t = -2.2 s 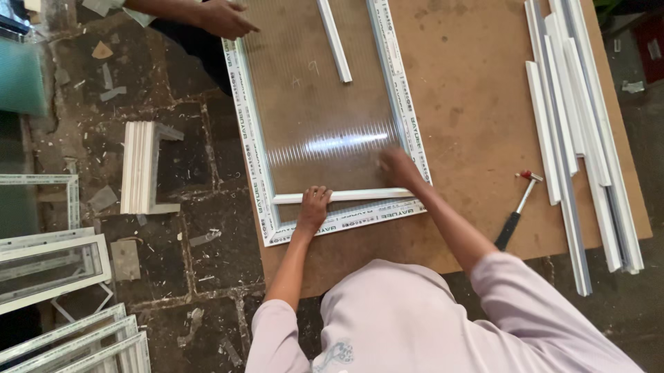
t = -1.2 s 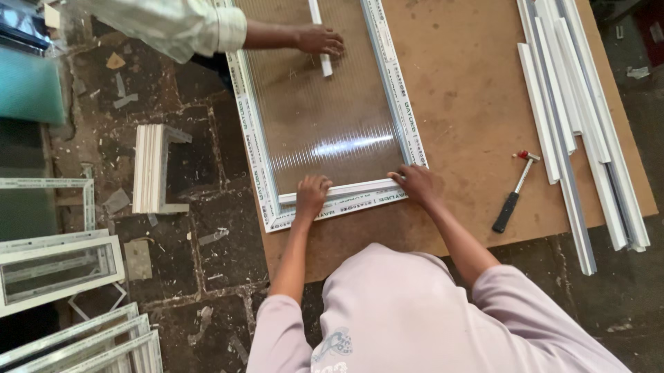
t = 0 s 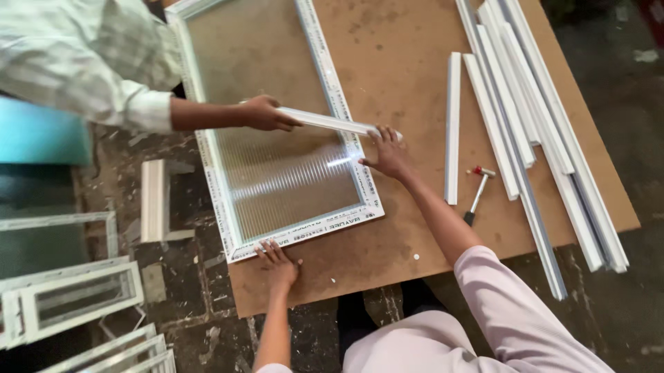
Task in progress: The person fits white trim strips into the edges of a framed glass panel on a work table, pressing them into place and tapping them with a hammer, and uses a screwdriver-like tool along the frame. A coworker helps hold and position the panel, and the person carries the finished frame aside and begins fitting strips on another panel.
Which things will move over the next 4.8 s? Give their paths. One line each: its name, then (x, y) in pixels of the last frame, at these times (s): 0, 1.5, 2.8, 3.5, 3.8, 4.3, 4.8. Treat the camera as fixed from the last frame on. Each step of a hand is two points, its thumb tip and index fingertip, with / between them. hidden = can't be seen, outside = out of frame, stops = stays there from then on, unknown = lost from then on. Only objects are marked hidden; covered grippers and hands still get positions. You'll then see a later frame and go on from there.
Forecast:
short white trim strip: (452, 128) (452, 128) (452, 128) (452, 128) (452, 128) (457, 109) (445, 128)
short white trim strip: (324, 121) (445, 120) (445, 120) (445, 120) (445, 120) (445, 110) (434, 139)
long white trim strip: (510, 145) (510, 145) (510, 145) (510, 145) (510, 145) (516, 145) (501, 125)
left hand: (303, 256)/(269, 238) (413, 254)/(402, 237) (518, 181)/(496, 181) (516, 172)/(512, 165) (519, 181)/(508, 169) (468, 152)/(435, 133) (457, 149)/(441, 151)
right hand: (359, 161)/(371, 124) outside unknown

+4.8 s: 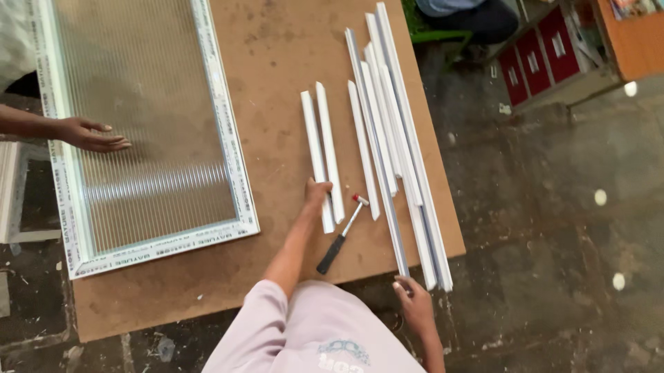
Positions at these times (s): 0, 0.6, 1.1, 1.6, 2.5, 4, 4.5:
short white trim strip: (330, 152) (318, 130) hidden hidden hidden hidden hidden
short white trim strip: (317, 162) (296, 115) hidden hidden hidden hidden hidden
short white trim strip: (364, 150) (364, 150) (364, 150) (364, 150) (364, 149) (136, 111) (95, 23)
short white trim strip: (402, 135) (402, 135) (402, 135) (402, 135) (399, 129) (319, 227) (217, 250)
left hand: (337, 173)/(325, 173) (324, 136)/(326, 142) outside (334, 205)/(323, 181) (381, 188)/(360, 177) (194, 152)/(184, 147) (224, 252)/(218, 233)
right hand: (397, 285)/(398, 278) (385, 260)/(384, 256) (380, 218)/(381, 217) (384, 247)/(396, 239) (406, 177)/(417, 163) (315, 268)/(325, 258) (294, 258)/(306, 252)

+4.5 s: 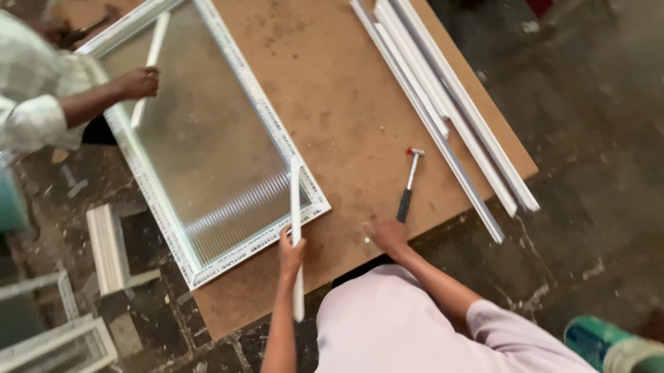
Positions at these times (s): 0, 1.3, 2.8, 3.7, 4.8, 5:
hammer with red tip and black grip: (409, 188) (367, 218) (309, 170) (311, 186) (327, 208) (328, 204)
short white trim strip: (297, 238) (251, 232) (249, 237) stops
left hand: (304, 238)/(293, 224) (260, 230)/(261, 220) (307, 223)/(298, 214) (311, 225)/(298, 213) (307, 226)/(297, 213) (305, 226)/(297, 213)
right hand: (367, 226)/(376, 219) (379, 223)/(377, 235) (335, 194)/(328, 175) (338, 205)/(332, 187) (349, 219)/(346, 200) (352, 216)/(351, 199)

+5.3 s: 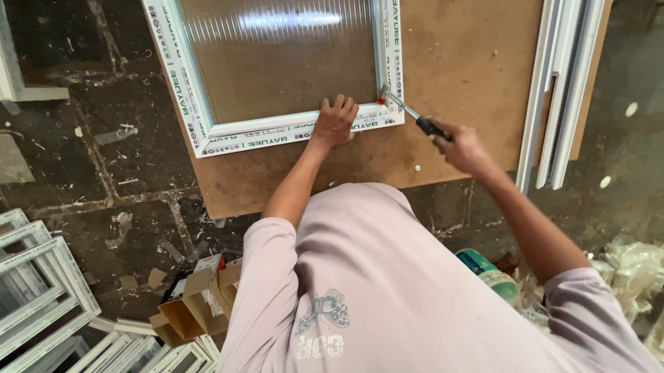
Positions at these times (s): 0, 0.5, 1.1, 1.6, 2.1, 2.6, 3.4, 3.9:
hammer with red tip and black grip: (417, 117) (411, 125) (400, 121) (376, 130) (380, 96) (366, 104) (319, 133) (301, 133)
left hand: (352, 127)/(351, 110) (350, 128)/(351, 115) (310, 145)/(303, 114) (304, 142)/(291, 118) (307, 140)/(292, 119) (306, 139)/(296, 117) (250, 154)/(209, 134) (243, 154)/(196, 129)
right hand: (432, 137)/(431, 115) (426, 145)/(422, 121) (420, 144)/(416, 120) (396, 155)/(397, 129) (402, 135)/(402, 111) (381, 142)/(385, 117) (340, 158)/(340, 131) (323, 163)/(322, 135)

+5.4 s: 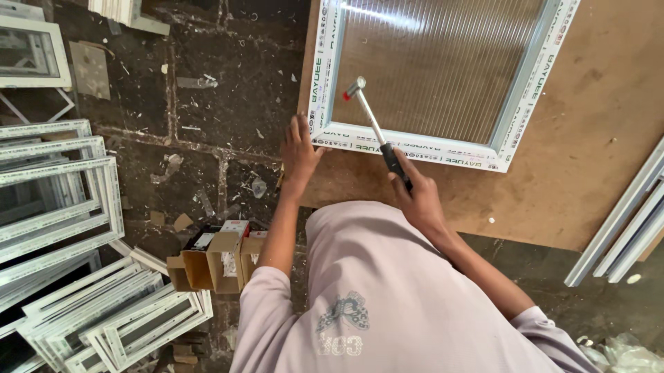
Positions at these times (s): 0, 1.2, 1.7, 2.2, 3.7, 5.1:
hammer with red tip and black grip: (383, 142) (506, 237) (538, 198) stops
long white trim strip: (620, 207) (620, 207) (620, 207) (624, 139) outside outside
long white trim strip: outside outside outside outside outside (445, 200)
left hand: (328, 149)/(302, 115) (410, 181)/(425, 153) (434, 168)/(439, 131) (449, 185)/(442, 159) (412, 175)/(406, 167) (423, 184)/(425, 171)
right hand: (392, 177)/(396, 148) (481, 240)/(479, 240) (563, 229)/(579, 231) (525, 229)/(523, 234) (586, 243)/(616, 245) (496, 290)/(507, 280)

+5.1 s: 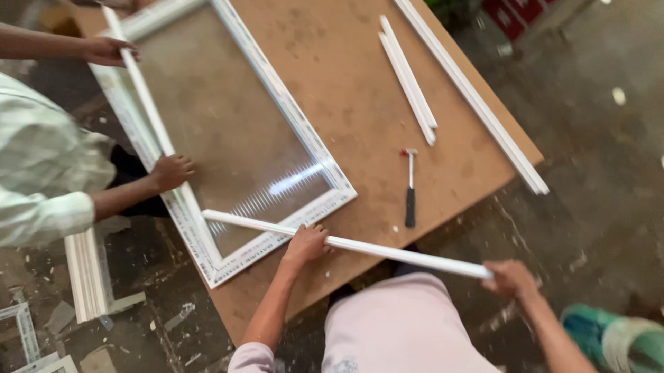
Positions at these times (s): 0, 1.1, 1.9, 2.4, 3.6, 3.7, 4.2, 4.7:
hammer with red tip and black grip: (410, 188) (420, 131) (430, 116) stops
long white trim strip: (348, 245) (364, 225) (334, 201) (323, 217) (240, 72) (242, 75) (239, 79) (252, 79)
left hand: (330, 247)/(324, 238) (382, 276)/(378, 284) (340, 222)/(334, 231) (328, 213)/(305, 209) (268, 95)/(246, 90) (271, 102)/(252, 98) (268, 115)/(246, 101) (283, 123)/(266, 111)
right hand: (479, 279)/(477, 263) (417, 160)/(431, 162) (432, 152)/(455, 134) (393, 195)/(400, 190) (293, 189)/(297, 182) (296, 190)/(299, 184) (287, 202)/(292, 200) (308, 191)/(312, 190)

